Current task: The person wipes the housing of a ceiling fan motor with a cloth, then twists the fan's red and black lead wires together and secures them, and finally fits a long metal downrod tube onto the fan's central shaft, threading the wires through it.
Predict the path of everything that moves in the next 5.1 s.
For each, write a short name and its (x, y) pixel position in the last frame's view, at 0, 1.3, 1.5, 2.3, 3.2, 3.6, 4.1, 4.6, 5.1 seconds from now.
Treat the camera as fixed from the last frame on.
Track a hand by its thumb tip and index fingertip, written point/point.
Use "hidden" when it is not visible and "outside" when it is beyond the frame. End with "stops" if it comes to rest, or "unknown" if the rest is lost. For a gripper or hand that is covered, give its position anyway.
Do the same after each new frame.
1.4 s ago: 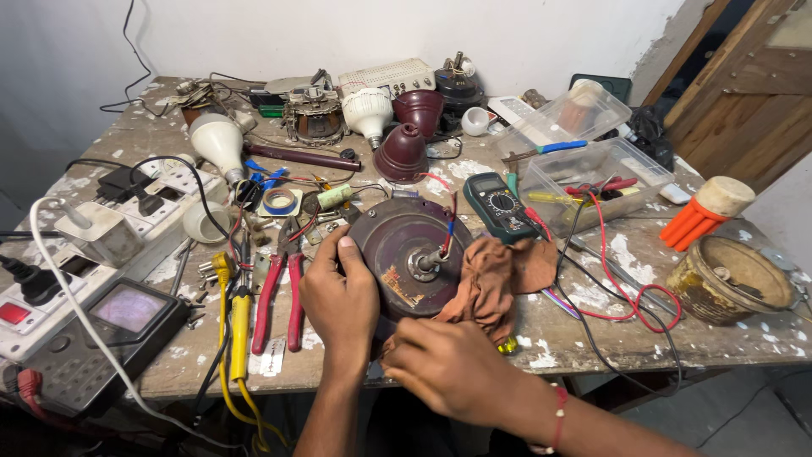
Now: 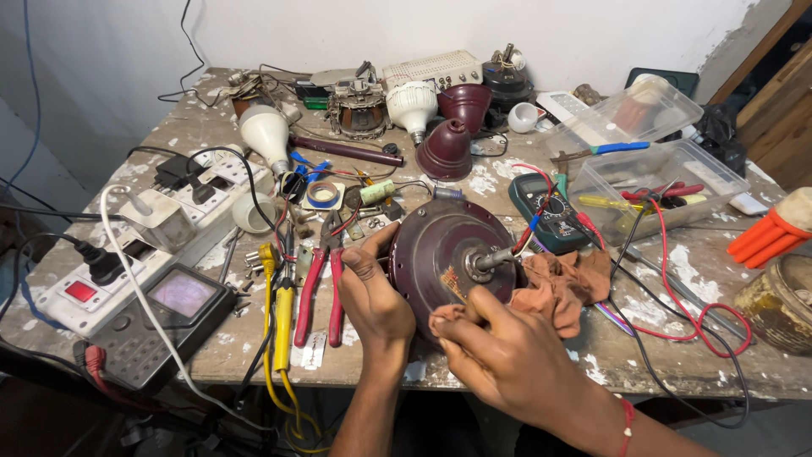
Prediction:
orange-brown cloth: (552, 286) (559, 285) (546, 281) (519, 301) (529, 312) (516, 285) (526, 288) (495, 295) (492, 303)
left hand: (347, 250)/(396, 227) (358, 251)/(402, 224) (346, 250)/(395, 232) (376, 230)/(386, 253) (388, 237)/(379, 225) stops
right hand: (446, 350)/(440, 323) (405, 242)/(408, 211) (409, 275)/(399, 234) (495, 326)/(474, 296) (520, 292)/(501, 276) (471, 230)/(459, 217) (507, 232)/(501, 223) (494, 280)/(477, 257) (491, 299)/(474, 277)

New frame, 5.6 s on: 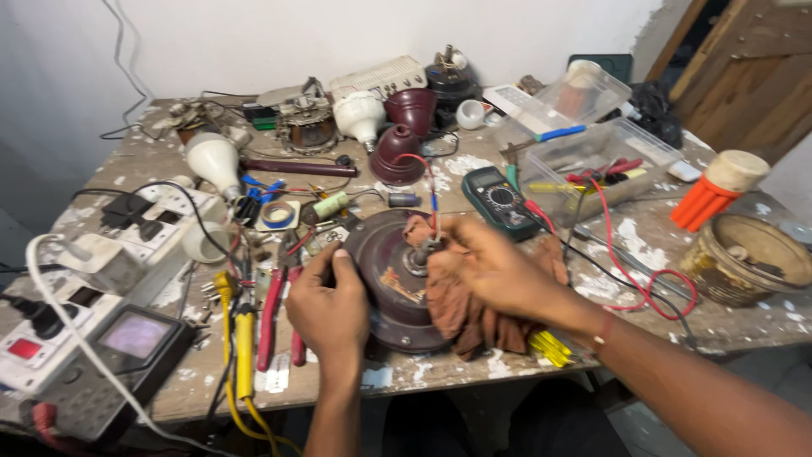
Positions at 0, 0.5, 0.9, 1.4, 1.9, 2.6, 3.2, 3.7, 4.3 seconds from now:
orange-brown cloth: (469, 305) (460, 299) (456, 284) (454, 242) (474, 287) (634, 94) (679, 73) (610, 157) (610, 157)
yellow-handled screwdriver: (548, 345) (548, 345) (548, 345) (548, 345) (548, 345) (548, 345) (548, 345) (548, 345) (546, 263)
red and black fan leads with blue tape: (434, 202) (434, 202) (403, 217) (404, 204) (406, 190) stops
left hand: (338, 251)/(333, 242) (333, 254)/(326, 246) (336, 254)/(328, 244) (341, 252)/(334, 242) (348, 248)/(340, 237) (336, 257)/(337, 247) (325, 263)/(321, 256) (327, 262)/(318, 260) (331, 257)/(323, 256)
right hand: (430, 258)/(425, 229) (413, 256)/(414, 233) (404, 235)/(405, 217) (433, 167)/(428, 153) (443, 252)/(426, 237) outside (703, 2)/(715, 3) (509, 259)/(521, 233) (535, 283)/(542, 250)

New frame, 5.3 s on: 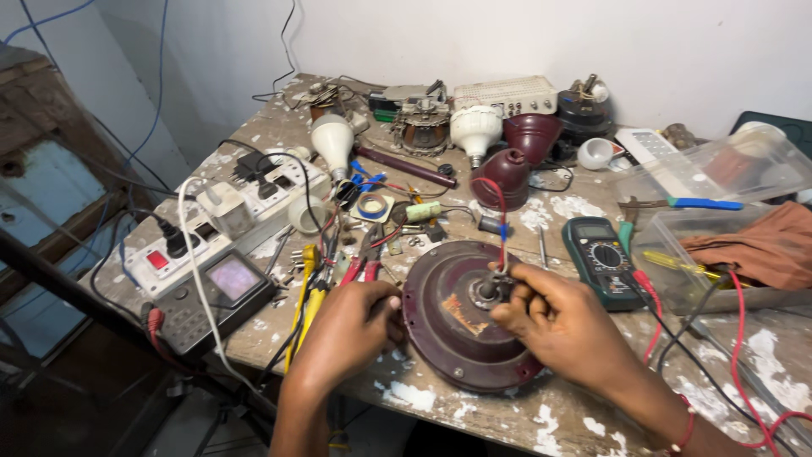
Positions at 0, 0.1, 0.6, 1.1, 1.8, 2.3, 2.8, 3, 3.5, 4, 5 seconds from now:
maroon ceiling fan motor: (476, 312) (477, 313) (513, 311) (512, 302) (502, 304) (504, 301) (502, 301) (495, 301) stops
left hand: (396, 302)/(404, 309) (400, 300)/(407, 308) (376, 279)/(383, 280) (376, 274)/(382, 266) (387, 273)/(382, 272) (418, 275)/(413, 276) (437, 292)/(424, 287) (436, 298)/(428, 274) (436, 314)/(417, 284) (438, 315)/(419, 285) (439, 320)/(417, 292)
right hand: (495, 312)/(505, 282) (491, 290)/(504, 299) (533, 278)/(533, 275) (535, 270)/(542, 263) (527, 281)/(560, 243) (533, 291)/(549, 267) (506, 271)/(522, 267) (502, 272)/(516, 267) stops

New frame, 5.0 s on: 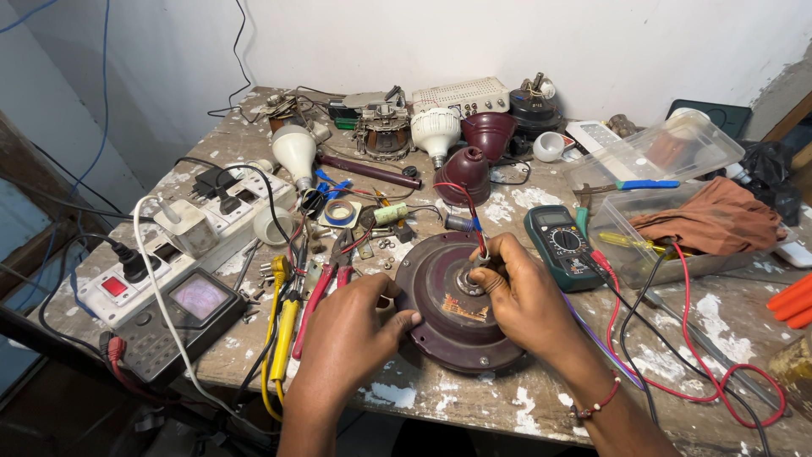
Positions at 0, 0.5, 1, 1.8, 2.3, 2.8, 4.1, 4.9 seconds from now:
maroon ceiling fan motor: (464, 300) (467, 302) (466, 305) (468, 304) (471, 302) (469, 305) (484, 309) (484, 309)
red and black fan leads with blue tape: (476, 223) (476, 223) (476, 223) (476, 223) (476, 223) (468, 236) (529, 205) (527, 209)
left hand: (415, 320)/(392, 295) (407, 300)/(394, 278) (414, 308)/(404, 279) (416, 307)/(405, 284) (434, 303)/(421, 278) (463, 300)/(452, 276) (482, 256)/(475, 252) (462, 255)/(464, 250)
right hand: (474, 270)/(481, 259) (478, 277)/(475, 266) (491, 276)/(482, 255) (470, 282)/(474, 276) (500, 265)/(492, 246) (480, 274)/(485, 259) (499, 224)/(483, 210) (497, 250)/(488, 238)

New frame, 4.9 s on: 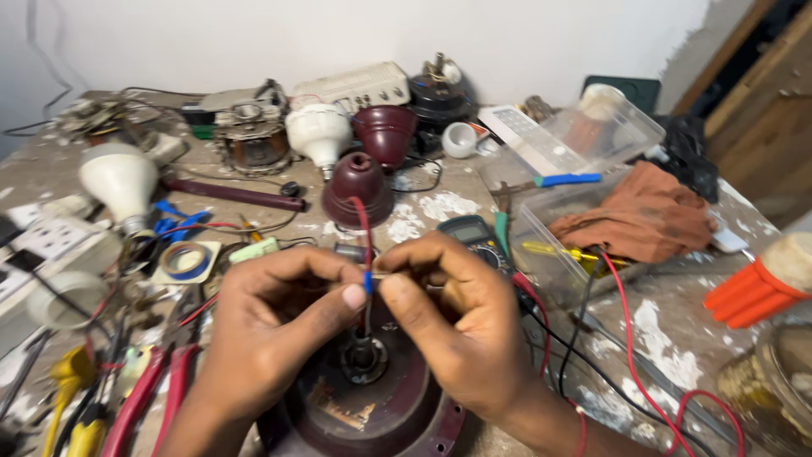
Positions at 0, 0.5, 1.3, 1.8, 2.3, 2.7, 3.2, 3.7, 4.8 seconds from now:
red and black fan leads with blue tape: (368, 281) (408, 273) (409, 269) (387, 273) (373, 285) (353, 287) (339, 282) (347, 284) (393, 273)
left hand: (354, 296)/(359, 287) (392, 285)/(398, 281) (389, 274)/(386, 269) (371, 282)/(358, 282) (359, 286)/(348, 293) (342, 286)/(337, 297) (325, 283)/(324, 280) (332, 284)/(329, 286) (382, 283)/(372, 296)
right hand: (393, 288)/(383, 271) (421, 275)/(405, 251) (430, 279)/(420, 257) (402, 294)/(401, 261) (389, 305)/(381, 271) (369, 306)/(364, 281) (353, 304)/(351, 285) (361, 304)/(353, 279) (423, 286)/(407, 263)

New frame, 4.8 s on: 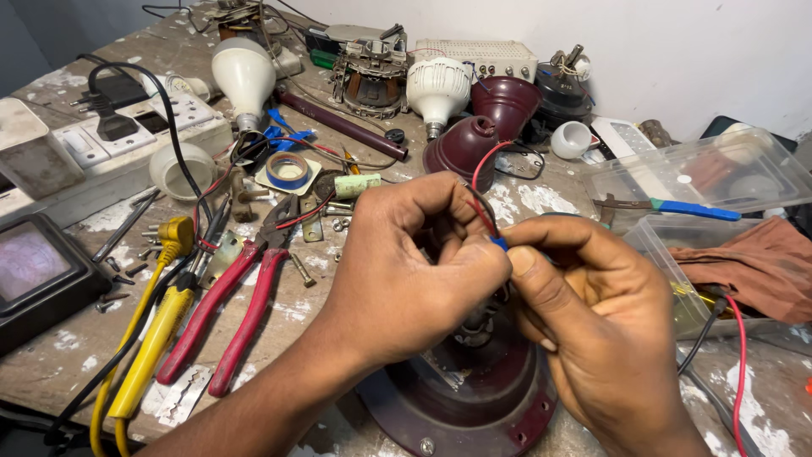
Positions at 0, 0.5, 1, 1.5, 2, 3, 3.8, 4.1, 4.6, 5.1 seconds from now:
red and black fan leads with blue tape: (499, 242) (514, 241) (517, 238) (511, 242) (509, 242) (457, 233) (469, 235) (463, 236) (454, 234) (461, 242)
left hand: (494, 248)/(479, 257) (498, 243)/(486, 235) (497, 240)/(506, 207) (487, 247)/(494, 216) (492, 245)/(483, 219) (437, 229)/(436, 238) (450, 231)/(448, 239) (444, 235)/(442, 240) (444, 238)/(441, 233) (449, 248)/(449, 242)
right hand: (525, 265)/(512, 239) (543, 253)/(520, 237) (540, 254)/(522, 229) (538, 253)/(515, 236) (538, 247)/(512, 239) (480, 259)/(474, 235) (495, 261)/(479, 242) (479, 262)/(472, 246) (476, 258)/(466, 244) (492, 254)/(471, 256)

